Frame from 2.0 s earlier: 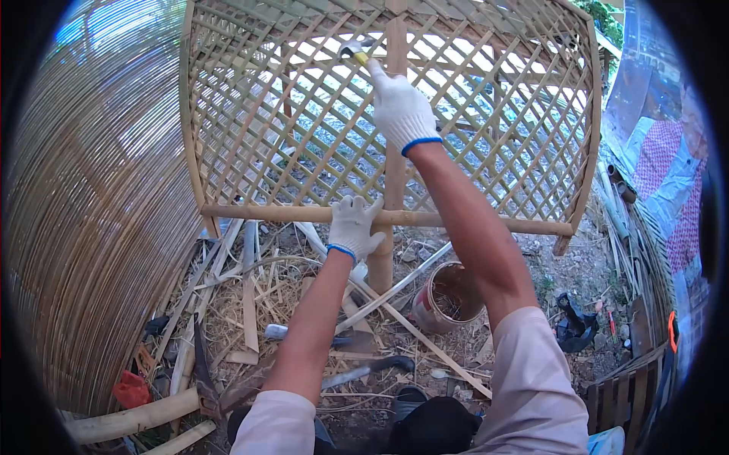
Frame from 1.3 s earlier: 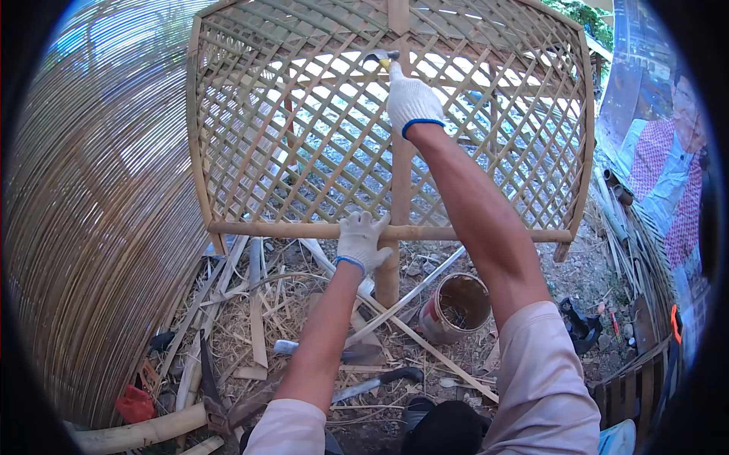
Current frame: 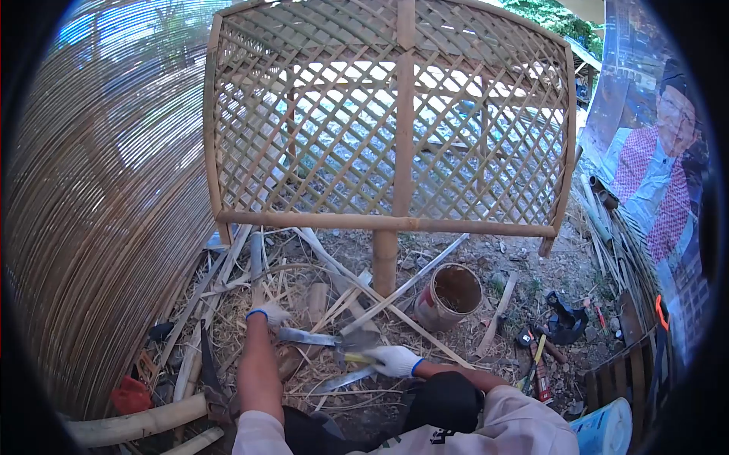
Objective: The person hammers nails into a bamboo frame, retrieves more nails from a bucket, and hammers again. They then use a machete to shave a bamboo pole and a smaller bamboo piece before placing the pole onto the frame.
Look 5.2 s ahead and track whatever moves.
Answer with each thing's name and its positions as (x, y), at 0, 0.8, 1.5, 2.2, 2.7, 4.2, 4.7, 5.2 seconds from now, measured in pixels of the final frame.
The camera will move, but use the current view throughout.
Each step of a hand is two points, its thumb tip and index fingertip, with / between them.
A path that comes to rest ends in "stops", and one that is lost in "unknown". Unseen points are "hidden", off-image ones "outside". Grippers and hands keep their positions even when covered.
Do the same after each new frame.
wide split bamboo slat with angled tip: (257, 279) (257, 279) (249, 284) (161, 307) (245, 210) (315, 56) stops
left hand: (289, 318)/(284, 313) (256, 308)/(256, 313) (245, 315)/(248, 315) (120, 361)/(130, 361) (257, 327)/(261, 307) (321, 56)/(338, 36) (320, 56)/(337, 42) (319, 57)/(335, 41)
right hand: (374, 366)/(364, 352) (370, 332)/(372, 328) (371, 336)/(374, 333) (314, 330)/(317, 333) (255, 286)/(257, 246) (383, 116)/(393, 92) stops

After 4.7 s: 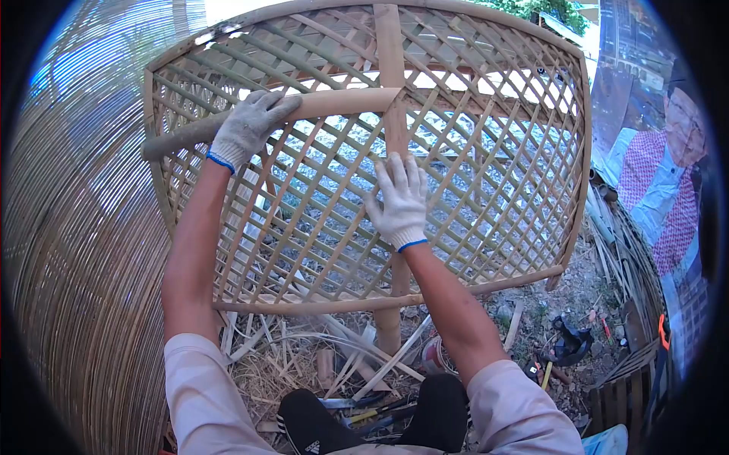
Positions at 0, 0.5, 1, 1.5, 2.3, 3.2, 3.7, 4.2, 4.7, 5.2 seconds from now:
left hand: (276, 119)/(296, 97) (276, 120)/(292, 95) (276, 123)/(294, 101) (279, 124)/(295, 99) (284, 123)/(298, 97) (285, 100)/(281, 86) (288, 98)/(281, 94) (289, 97)/(277, 96) (288, 96)/(279, 95) (289, 95)/(285, 94)

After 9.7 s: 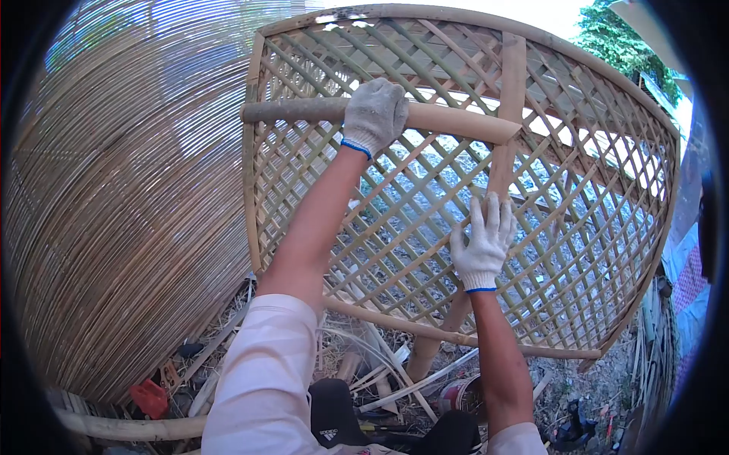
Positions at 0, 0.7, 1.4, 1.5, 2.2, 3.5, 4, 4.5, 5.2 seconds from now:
pointed machete with curved dark handle: (378, 439) (378, 439) (378, 439) (378, 439) (378, 439) hidden (413, 448) (546, 438) (514, 144)
wide split bamboo slat with angled tip: (383, 113) (393, 112) (396, 110) (396, 110) hidden hidden (361, 105) (397, 112) (396, 112)
left hand: (404, 98)/(398, 97) (405, 101)/(400, 96) (405, 101)/(399, 97) (407, 100)/(401, 96) (393, 89)/(391, 79) unknown
right hand: (461, 226)/(477, 200) (461, 230)/(476, 203) (462, 230)/(474, 205) (469, 236)/(481, 209) (527, 445)/(532, 442) unknown

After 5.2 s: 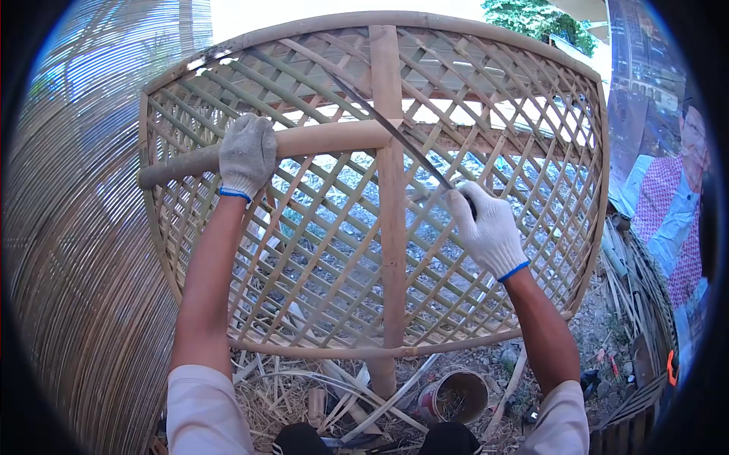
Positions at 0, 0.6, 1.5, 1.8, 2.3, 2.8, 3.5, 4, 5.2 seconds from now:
pointed machete with curved dark handle: (404, 141) (402, 139) (405, 143) (410, 146) (424, 155) (450, 185) (424, 154) (404, 120) (408, 120)
right hand: (455, 194)/(460, 201) (450, 184)/(457, 195) (456, 192)/(466, 200) (460, 201)/(471, 209) (465, 208)/(475, 214) (491, 239)/(498, 242) (477, 142)/(488, 123) (453, 107)/(471, 88) (450, 92)/(463, 75)

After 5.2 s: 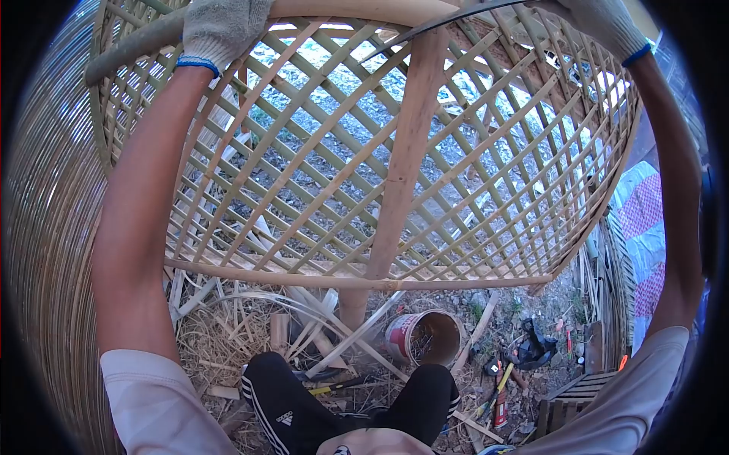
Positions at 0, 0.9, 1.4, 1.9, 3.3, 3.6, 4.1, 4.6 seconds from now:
pointed machete with curved dark handle: (461, 14) (462, 15) (475, 11) hidden (372, 347) (258, 399) (255, 409) (241, 415)
wide split bamboo slat with angled tip: (260, 7) (257, 8) (261, 1) (260, 0) (218, 428) (260, 453) (262, 451) outside
left hand: outside outside outside outside (234, 438)/(223, 437) outside outside outside
right hand: (537, 4)/outside (535, 0)/outside outside outside (388, 393)/(382, 391) (287, 411)/(284, 405) (287, 417)/(282, 410) (263, 420)/(259, 414)

